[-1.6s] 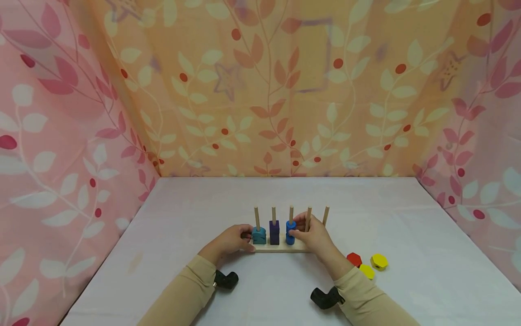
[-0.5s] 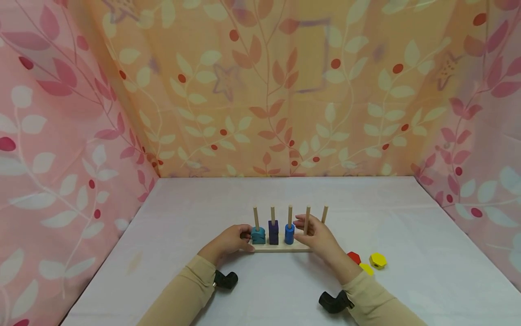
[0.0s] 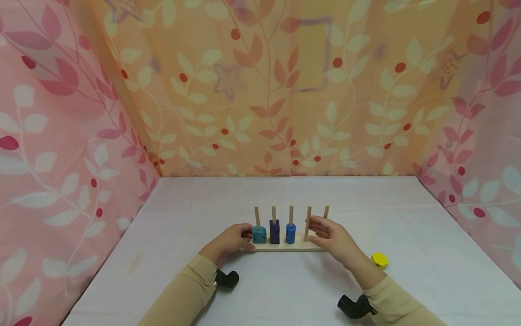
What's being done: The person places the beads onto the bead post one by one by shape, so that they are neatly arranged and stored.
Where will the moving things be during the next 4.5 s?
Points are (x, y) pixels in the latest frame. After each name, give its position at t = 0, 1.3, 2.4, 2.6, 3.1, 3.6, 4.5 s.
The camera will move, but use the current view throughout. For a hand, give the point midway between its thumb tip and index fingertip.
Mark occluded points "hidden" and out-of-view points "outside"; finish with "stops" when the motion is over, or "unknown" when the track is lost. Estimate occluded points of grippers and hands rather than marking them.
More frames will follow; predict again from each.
yellow hexagonal bead: (380, 260) (380, 260) (376, 261) (375, 261) (363, 234) (346, 203) (314, 197)
right hand: (307, 229) (374, 245) (379, 264) (377, 261) (364, 234) (348, 202) (315, 196)

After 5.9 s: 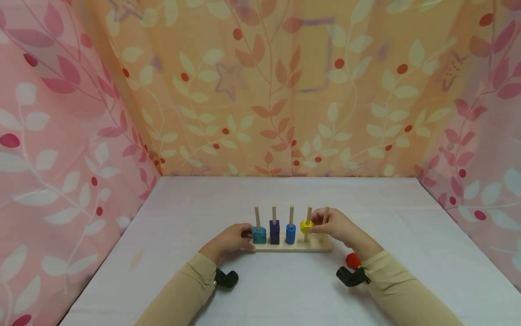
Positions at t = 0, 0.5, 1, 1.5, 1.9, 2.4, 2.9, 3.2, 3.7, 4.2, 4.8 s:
yellow hexagonal bead: (307, 227) (305, 235) stops
red hexagonal bead: (353, 261) (353, 261) (353, 261) (353, 261) (353, 261) (353, 260) (350, 259) (348, 259) (347, 254) (351, 226) (340, 198)
right hand: (308, 227) (308, 235) (308, 238) (325, 230) (341, 237) (352, 257) (349, 261) (348, 262) (345, 255) (348, 226) (338, 197)

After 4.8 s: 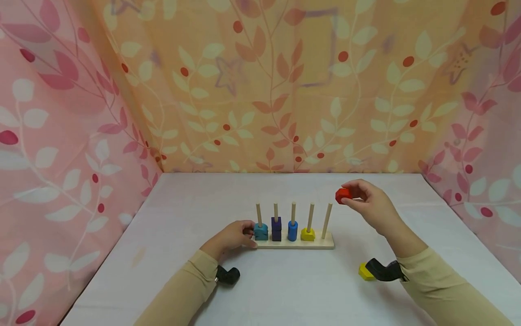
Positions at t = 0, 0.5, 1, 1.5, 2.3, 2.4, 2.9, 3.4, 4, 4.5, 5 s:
red hexagonal bead: (343, 196) (322, 195) (314, 199) (311, 210) (308, 227) stops
yellow hexagonal bead: (365, 272) (365, 272) (365, 272) (365, 272) (365, 272) (365, 272) (365, 272) (371, 272) (371, 265) (357, 211) (339, 194)
right hand: (341, 194) (321, 193) (312, 198) (309, 208) (310, 228) (311, 227) (352, 247) (367, 273) (366, 268) (350, 215) (334, 196)

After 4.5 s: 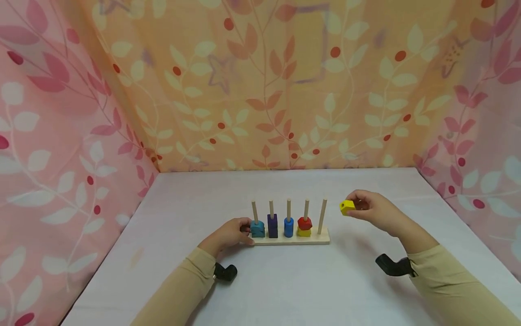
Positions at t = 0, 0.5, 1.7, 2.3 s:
yellow hexagonal bead: (348, 207) (329, 191) (306, 198) (306, 211)
right hand: (345, 211) (328, 193) (303, 200) (307, 212)

